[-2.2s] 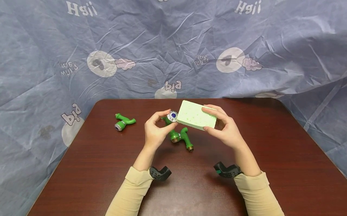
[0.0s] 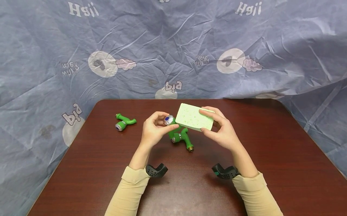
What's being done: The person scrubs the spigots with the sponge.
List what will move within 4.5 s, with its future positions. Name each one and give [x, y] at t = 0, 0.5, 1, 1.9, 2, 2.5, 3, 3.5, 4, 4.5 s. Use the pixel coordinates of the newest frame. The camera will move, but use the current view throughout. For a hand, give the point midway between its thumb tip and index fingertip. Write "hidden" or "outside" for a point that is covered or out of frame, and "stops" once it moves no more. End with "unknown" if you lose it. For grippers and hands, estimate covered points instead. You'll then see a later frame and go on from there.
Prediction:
light green sponge: [194, 118] [197, 117] [196, 116] [194, 119] [194, 120] [198, 118] [196, 115] [208, 108] [201, 112] [208, 108]
small green spigot: [173, 127] [178, 128] [178, 128] [175, 124] [173, 122] [174, 119] [175, 119] [184, 123] [183, 122] [169, 117]
left hand: [177, 121] [178, 124] [179, 124] [175, 121] [174, 119] [173, 118] [175, 121] [178, 124] [177, 124] [166, 118]
right hand: [205, 121] [206, 119] [206, 120] [205, 122] [205, 123] [208, 121] [207, 119] [217, 111] [212, 115] [218, 111]

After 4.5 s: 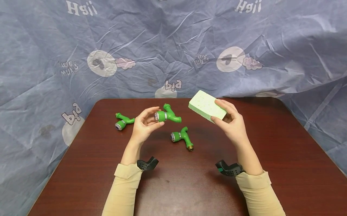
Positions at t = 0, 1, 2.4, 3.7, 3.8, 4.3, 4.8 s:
light green sponge: [207, 107] [207, 107] [207, 107] [207, 108] [206, 108] [206, 109] [200, 111]
small green spigot: [169, 116] [156, 123] [150, 123] stops
green spigot with brass thread: [184, 136] [184, 136] [184, 136] [184, 136] [184, 136] [183, 134] [184, 124]
left hand: [165, 117] [155, 126] [154, 115] [180, 135] [180, 136] [180, 133] [178, 125]
right hand: [218, 110] [218, 110] [217, 111] [217, 111] [216, 111] [216, 111] [210, 114]

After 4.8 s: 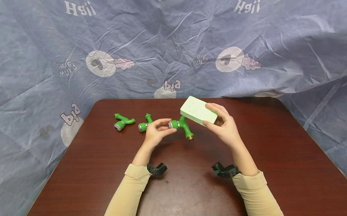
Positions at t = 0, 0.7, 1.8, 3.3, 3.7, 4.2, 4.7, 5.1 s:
light green sponge: [199, 112] [187, 118] [200, 108] [200, 110] [198, 109] [197, 115] [199, 112] [193, 113]
green spigot with brass thread: [183, 125] [191, 134] [186, 123] [178, 115] [177, 114] [171, 112] [174, 114] [178, 122]
left hand: [177, 125] [177, 123] [177, 123] [170, 117] [169, 117] [164, 114] [167, 115] [172, 117]
right hand: [209, 114] [197, 121] [209, 112] [211, 114] [209, 113] [207, 117] [210, 116] [204, 117]

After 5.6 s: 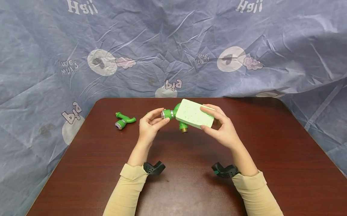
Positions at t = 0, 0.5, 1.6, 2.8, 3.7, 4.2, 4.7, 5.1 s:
light green sponge: [195, 114] [199, 113] [192, 112] [200, 111] [188, 122] [191, 122] stops
green spigot with brass thread: [175, 115] [175, 113] [178, 123] [175, 124] [170, 125] [170, 126] [173, 122] [172, 121]
left hand: [170, 114] [168, 113] [177, 119] [174, 120] [170, 119] [170, 119] [173, 117] [171, 115]
right hand: [205, 118] [209, 116] [203, 115] [210, 114] [198, 125] [201, 124] stops

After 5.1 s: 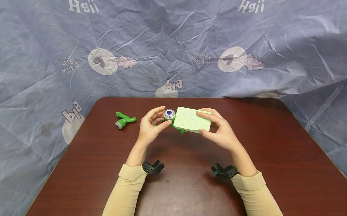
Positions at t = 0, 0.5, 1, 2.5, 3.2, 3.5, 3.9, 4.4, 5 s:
light green sponge: [192, 120] [199, 113] [190, 116] [197, 114] [196, 112] [194, 112] [192, 114] [189, 118] [188, 117]
green spigot with brass thread: [172, 121] [174, 122] [179, 127] [177, 121] [178, 123] [177, 123] [181, 125] [172, 124] [177, 127]
left hand: [172, 115] [174, 117] [181, 120] [176, 115] [178, 119] [176, 117] [178, 122] stops
right hand: [202, 123] [210, 117] [201, 119] [208, 117] [207, 116] [206, 117] [204, 118] [201, 122] [199, 121]

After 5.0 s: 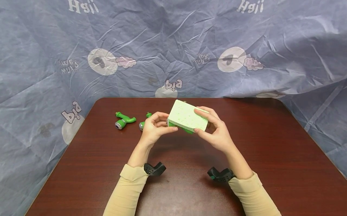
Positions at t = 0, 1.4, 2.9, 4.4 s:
light green sponge: [188, 117] [202, 114] [204, 111] [207, 105]
green spigot with brass thread: [177, 127] [176, 115] stops
left hand: [176, 124] [170, 118] [171, 115] [177, 119]
right hand: [199, 121] [213, 118] [214, 115] [218, 109]

